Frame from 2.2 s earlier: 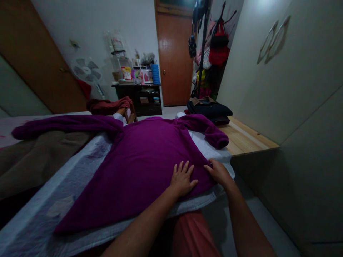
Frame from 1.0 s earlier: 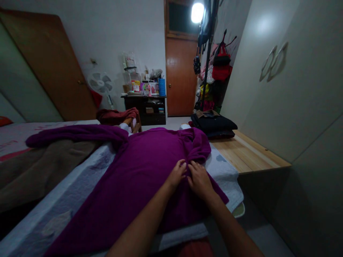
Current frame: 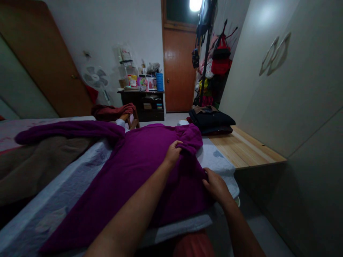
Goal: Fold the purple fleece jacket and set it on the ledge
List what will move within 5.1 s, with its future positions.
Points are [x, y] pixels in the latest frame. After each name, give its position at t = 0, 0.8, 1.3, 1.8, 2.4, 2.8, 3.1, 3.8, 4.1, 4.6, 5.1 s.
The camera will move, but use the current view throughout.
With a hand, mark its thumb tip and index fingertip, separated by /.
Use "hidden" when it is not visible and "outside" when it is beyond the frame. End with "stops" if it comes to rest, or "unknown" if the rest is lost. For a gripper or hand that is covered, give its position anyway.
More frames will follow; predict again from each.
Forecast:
purple fleece jacket: [147, 170] [140, 176] [138, 176] [136, 175] [138, 171] [139, 171] [137, 172] stops
left hand: [183, 149]/[184, 145] [116, 160]/[119, 151] [122, 153]/[117, 143] [118, 152]/[113, 140] unknown
right hand: [204, 180]/[201, 172] [184, 189]/[176, 182] [179, 190]/[170, 183] [173, 196]/[165, 190] [177, 201]/[167, 190] [166, 215]/[161, 196] [174, 208]/[168, 194] [190, 212]/[186, 198] [188, 209]/[188, 199] [190, 208]/[189, 204] [192, 213]/[183, 206]

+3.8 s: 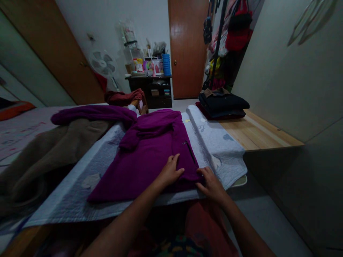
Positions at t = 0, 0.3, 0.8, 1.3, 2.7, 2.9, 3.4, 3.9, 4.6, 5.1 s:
left hand: [183, 169]/[180, 155] [179, 175]/[182, 162] [181, 184]/[182, 176] [176, 181]/[181, 182] [178, 138]/[179, 134] [176, 136]/[178, 132] [184, 136]/[187, 136] [186, 139]/[189, 139] [180, 137]/[178, 141] [168, 166]/[163, 173]
right hand: [199, 183]/[196, 173] [198, 181]/[197, 174] [199, 181]/[198, 178] [201, 185]/[193, 179] [178, 169]/[180, 157] stops

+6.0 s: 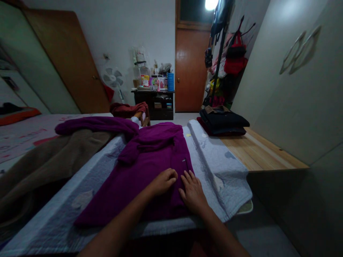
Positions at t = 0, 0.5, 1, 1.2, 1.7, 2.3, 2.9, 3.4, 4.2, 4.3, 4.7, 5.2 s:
left hand: [176, 181]/[178, 181] [177, 171]/[182, 166] [175, 171]/[178, 165] stops
right hand: [181, 189]/[181, 176] [181, 189]/[180, 179] [182, 167]/[181, 159] [181, 168]/[180, 160] stops

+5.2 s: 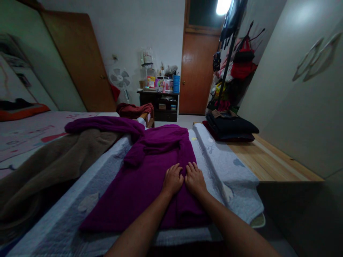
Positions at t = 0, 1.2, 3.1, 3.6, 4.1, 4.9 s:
purple fleece jacket: [155, 170] [155, 170] [156, 160] stops

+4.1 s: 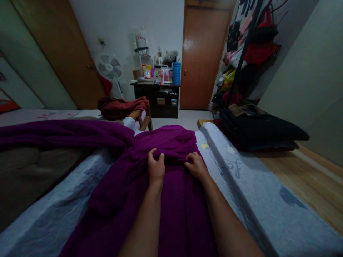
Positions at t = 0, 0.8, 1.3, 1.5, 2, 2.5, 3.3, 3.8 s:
purple fleece jacket: [150, 182] [149, 183] [149, 182] [149, 183] [149, 182] [149, 180] [151, 179] [152, 174]
right hand: [187, 163]/[186, 161] [185, 162]/[184, 157] [183, 164]/[181, 154] [183, 162]/[182, 155] [189, 156]/[184, 154] [195, 159]/[191, 154] [196, 164]/[191, 155] [196, 164]/[191, 154]

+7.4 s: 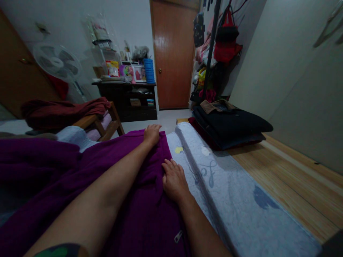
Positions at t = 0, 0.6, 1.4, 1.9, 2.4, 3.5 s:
purple fleece jacket: [110, 193] [109, 195] [99, 203] [92, 224] [85, 248] hidden
left hand: [159, 133]/[163, 128] [170, 147]/[169, 140] [161, 156]/[163, 150] [143, 211]/[149, 189] outside unknown
right hand: [165, 176]/[161, 164] [165, 176]/[161, 164] [164, 175]/[161, 164] [165, 174]/[163, 163] [165, 182]/[160, 176] [144, 245]/[152, 213]

